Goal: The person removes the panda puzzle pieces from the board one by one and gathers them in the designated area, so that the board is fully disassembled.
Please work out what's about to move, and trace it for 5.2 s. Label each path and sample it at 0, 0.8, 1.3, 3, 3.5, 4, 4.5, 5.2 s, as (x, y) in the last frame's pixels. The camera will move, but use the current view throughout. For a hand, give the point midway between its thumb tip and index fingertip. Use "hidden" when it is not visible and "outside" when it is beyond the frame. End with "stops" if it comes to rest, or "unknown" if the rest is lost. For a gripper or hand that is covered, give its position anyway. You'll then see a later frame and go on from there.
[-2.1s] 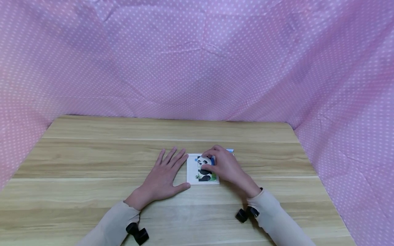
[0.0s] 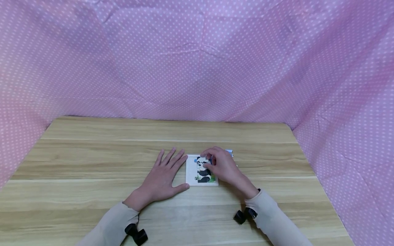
puzzle piece with panda ear and eyes: (201, 161) (203, 159) (210, 157) (239, 153) stops
right hand: (201, 162) (202, 160) (210, 159) (241, 154) (241, 155) (241, 154) (241, 151) (225, 158)

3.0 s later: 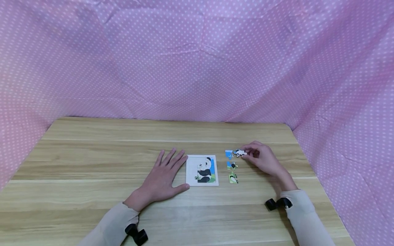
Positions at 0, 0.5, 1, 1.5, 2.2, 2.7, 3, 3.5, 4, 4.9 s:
right hand: (241, 155) (241, 155) (241, 155) (241, 152) (225, 159) (214, 163) (211, 164) stops

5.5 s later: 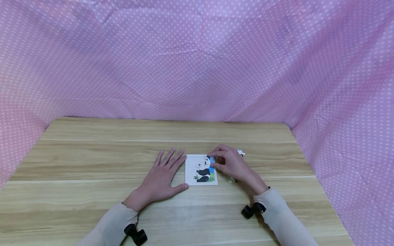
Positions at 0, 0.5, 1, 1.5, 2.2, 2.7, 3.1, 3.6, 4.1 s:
puzzle piece with panda ear and blue sky: (209, 161) (209, 160) (213, 157) (222, 155) (239, 155) (248, 153) stops
right hand: (207, 162) (208, 161) (213, 158) (222, 157) (240, 156) (250, 154) stops

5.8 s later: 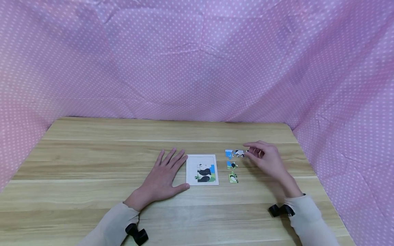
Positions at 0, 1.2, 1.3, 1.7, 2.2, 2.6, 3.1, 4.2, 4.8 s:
right hand: (244, 151) (203, 167) (201, 168) (199, 171) (199, 171) (199, 173) (200, 172) (201, 169) (204, 165)

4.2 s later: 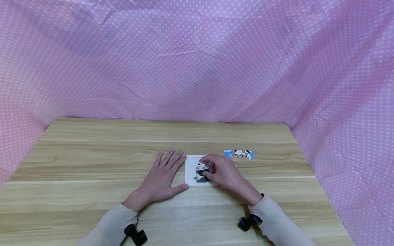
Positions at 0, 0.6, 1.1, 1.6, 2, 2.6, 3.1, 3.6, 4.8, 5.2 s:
puzzle piece with panda muzzle and arm: (201, 169) (204, 166) (212, 163) (225, 163) (234, 163) (240, 164) stops
right hand: (200, 170) (203, 165) (213, 164) (225, 163) (235, 164) (242, 164) (243, 165) (243, 165) (238, 164) (229, 163)

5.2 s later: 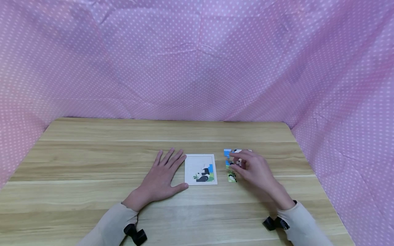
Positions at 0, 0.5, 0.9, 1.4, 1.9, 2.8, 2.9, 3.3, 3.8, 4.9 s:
right hand: (229, 162) (217, 166) (207, 171) (200, 176) (196, 176) (197, 179) (197, 179) (198, 178) (197, 178) (201, 175)

